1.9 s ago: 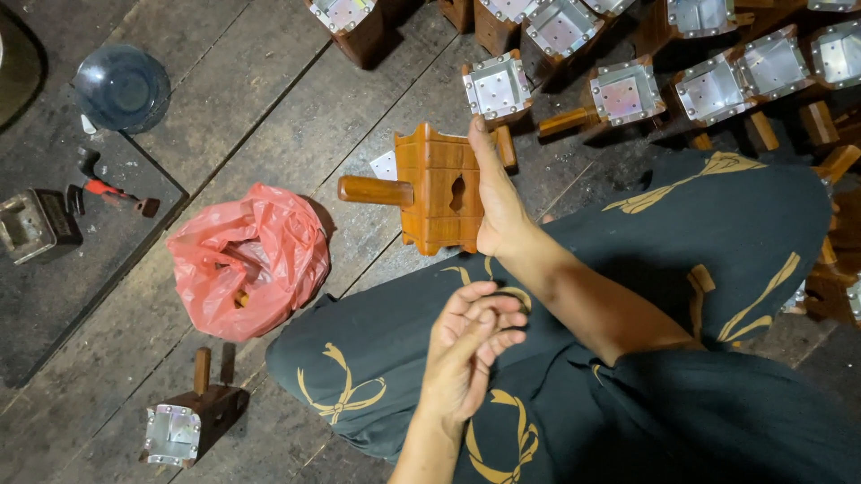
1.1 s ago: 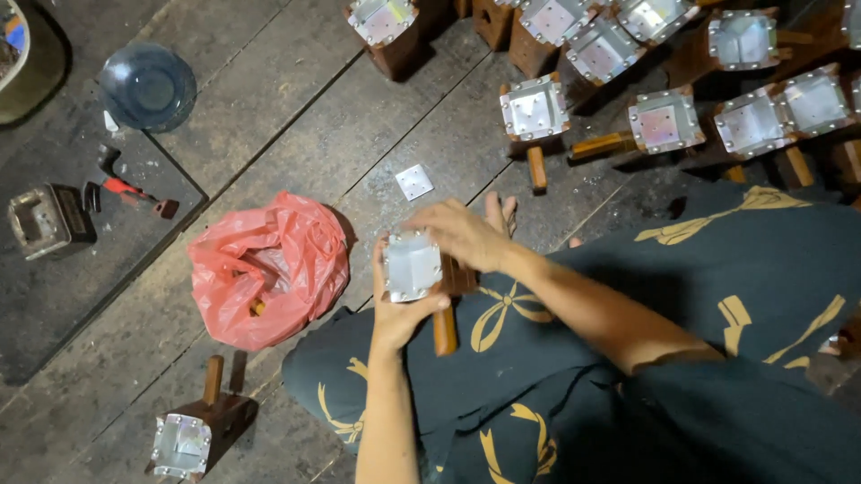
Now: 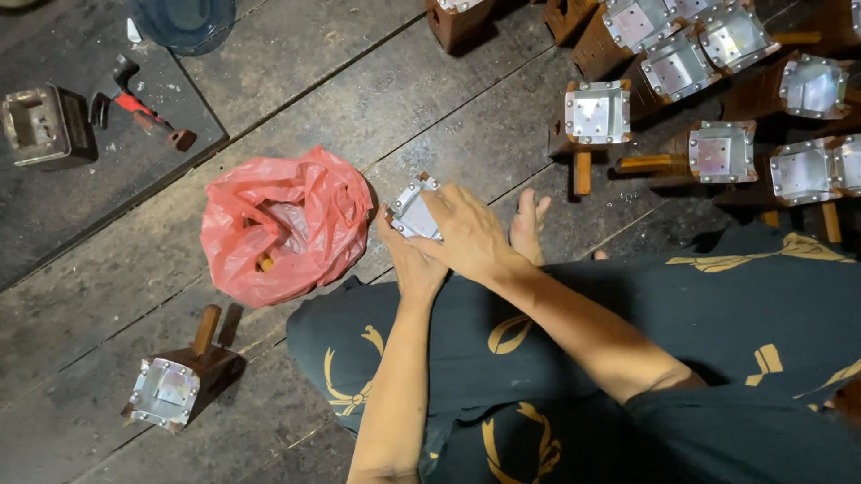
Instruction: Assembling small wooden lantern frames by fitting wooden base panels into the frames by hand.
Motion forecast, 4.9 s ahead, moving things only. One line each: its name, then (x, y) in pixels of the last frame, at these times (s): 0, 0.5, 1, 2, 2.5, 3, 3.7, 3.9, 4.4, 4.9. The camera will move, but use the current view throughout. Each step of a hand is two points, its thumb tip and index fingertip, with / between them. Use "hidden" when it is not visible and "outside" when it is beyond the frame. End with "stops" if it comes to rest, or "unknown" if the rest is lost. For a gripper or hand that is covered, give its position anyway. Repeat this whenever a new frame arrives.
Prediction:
wooden lantern frame with metal end and handle: (418, 215) (483, 229) (826, 327) (841, 449) outside outside stops
short wooden handle: hidden hidden hidden hidden hidden (257, 256) (364, 233) (437, 234) (489, 236) (518, 228)
left hand: (452, 238)/(383, 205) (471, 251)/(408, 201) (502, 272)/(442, 221) (421, 258)/(380, 239) (285, 225)/(286, 210) (315, 208)/(287, 198) (369, 238)/(319, 219) (443, 238)/(388, 212) (510, 242)/(486, 222) (521, 245)/(487, 209)
right hand: (420, 231)/(425, 193) (439, 225)/(453, 173) (629, 205)/(626, 181) (836, 431)/(854, 427) (784, 267)/(792, 248) (567, 229)/(567, 220) (528, 223)/(523, 218) (502, 240)/(495, 227) (502, 258)/(493, 229) (508, 242)/(512, 214)

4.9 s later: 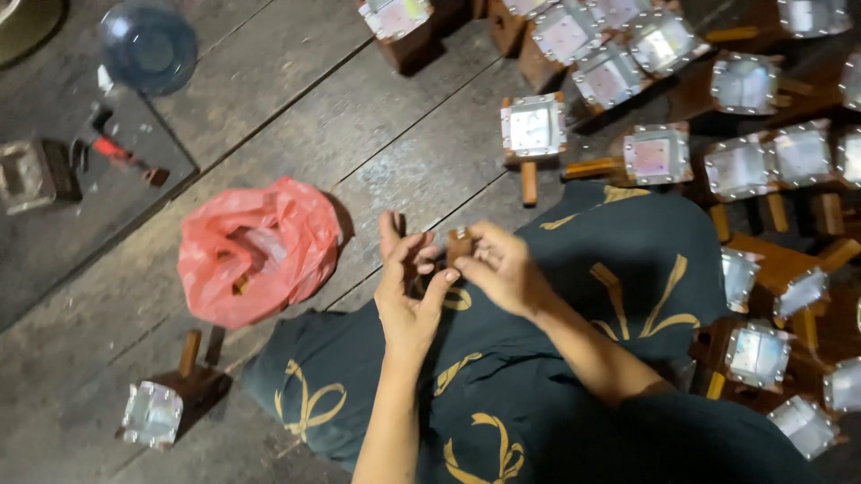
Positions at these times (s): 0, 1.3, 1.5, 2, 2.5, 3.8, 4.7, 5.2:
short wooden handle: (459, 247) (646, 103) (615, 165) (452, 261) (482, 286) (523, 247) (491, 236) (492, 234)
wooden lantern frame with metal end: hidden (644, 54) (611, 77) (431, 206) (440, 214) (440, 214) (419, 232) (420, 235)
left hand: (454, 267)/(421, 236) (424, 291)/(410, 268) (428, 287)/(409, 269) (406, 291)/(380, 275) (435, 280)/(411, 265) (447, 256)/(429, 237) (418, 269)/(388, 198) (426, 254)/(409, 221)
right hand: (450, 261)/(453, 235) (668, 100)/(657, 101) (608, 115)/(618, 134) (449, 238)/(453, 249) (451, 280)/(458, 285) (496, 253)/(504, 242) (481, 244)/(483, 222) (483, 237)/(485, 218)

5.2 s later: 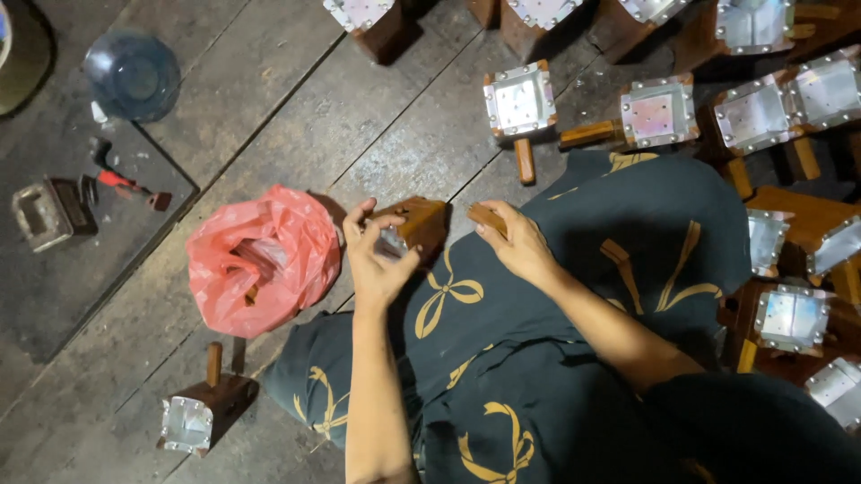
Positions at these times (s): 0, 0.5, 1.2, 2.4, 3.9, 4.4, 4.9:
short wooden handle: (487, 218) (480, 216) (457, 225) (460, 240) (462, 240) (458, 233) (458, 233)
wooden lantern frame with metal end: (410, 229) (403, 234) (416, 245) (428, 235) stops
left hand: (419, 246)/(397, 215) (411, 266)/(382, 201) (431, 279)/(382, 224) (437, 260)/(420, 211) (438, 262)/(429, 206) stops
right hand: (477, 223)/(479, 202) (475, 221)/(472, 204) (456, 230)/(450, 217) (452, 231)/(455, 251) (449, 245)/(460, 228) (454, 236)/(461, 233) (449, 233)/(456, 231)

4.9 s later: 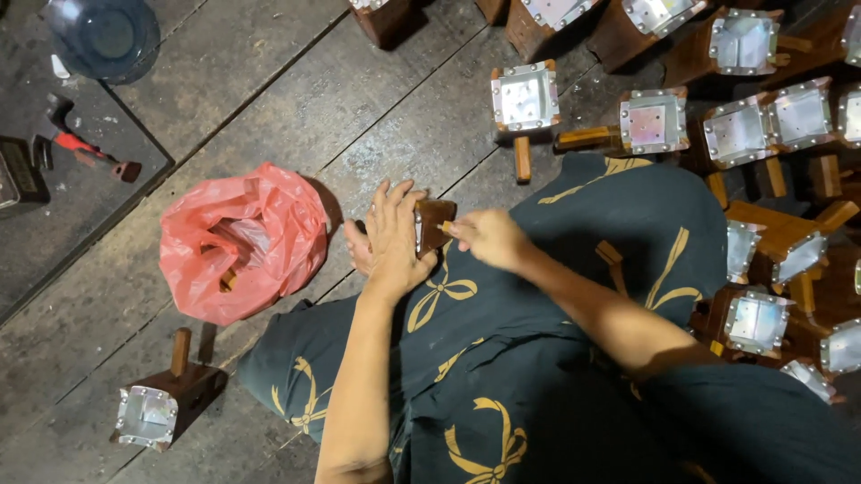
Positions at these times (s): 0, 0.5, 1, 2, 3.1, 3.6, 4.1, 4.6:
right hand: (445, 229)/(451, 228) (443, 226)/(451, 251) (448, 243)/(464, 223) (449, 240)/(458, 215) (450, 244)/(469, 229) (447, 232)/(473, 250) (449, 230)/(457, 236) (454, 238)/(466, 215)

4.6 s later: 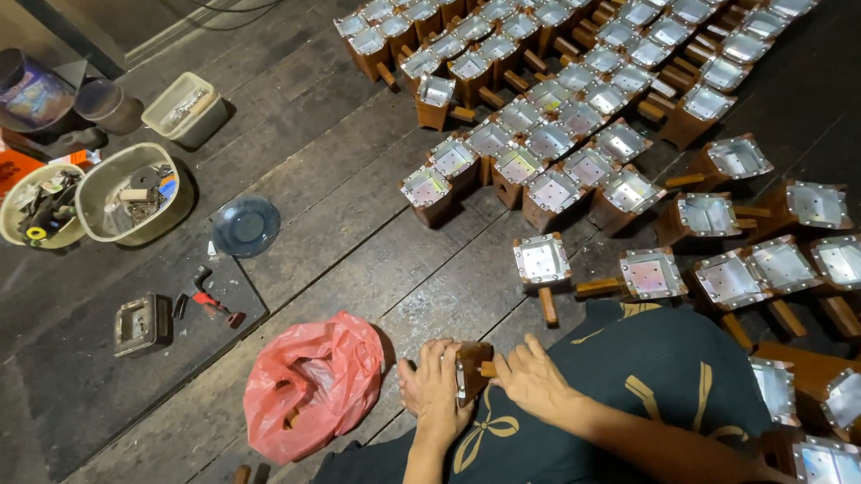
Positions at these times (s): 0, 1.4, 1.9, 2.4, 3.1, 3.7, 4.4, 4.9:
right hand: (491, 378)/(500, 356) (490, 378)/(511, 382) (494, 378)/(491, 354) (487, 366)/(495, 389) (492, 383)/(492, 357) (491, 371)/(506, 371) (493, 376)/(506, 368) (501, 380)/(493, 360)

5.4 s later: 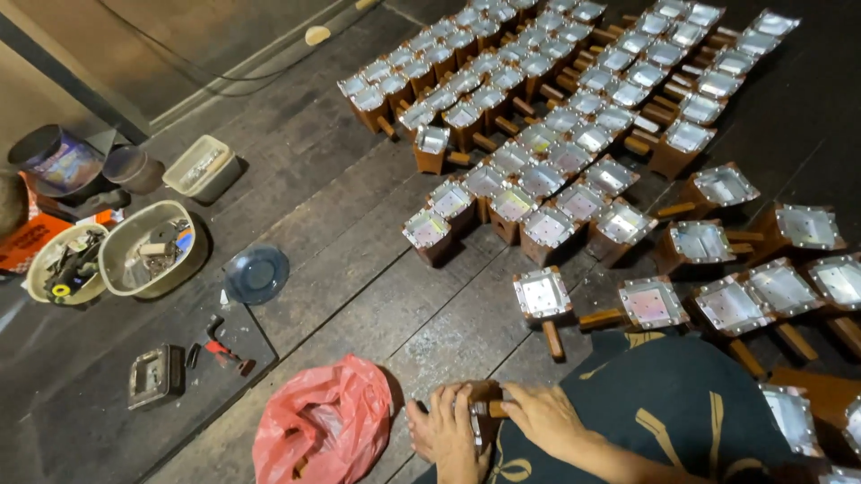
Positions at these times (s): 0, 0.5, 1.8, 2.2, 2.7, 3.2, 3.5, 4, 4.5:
short wooden handle: (500, 409) (504, 406) (510, 395) (488, 393) (498, 401) (501, 401) (510, 408) (496, 400) (493, 394)
right hand: (504, 402)/(506, 393) (501, 393)/(513, 405) (474, 216)/(476, 183) (487, 395)/(486, 375) (500, 406)/(511, 394) (508, 403)/(510, 395) (507, 385)/(507, 386) (494, 392)/(508, 386) (499, 400)/(497, 384)

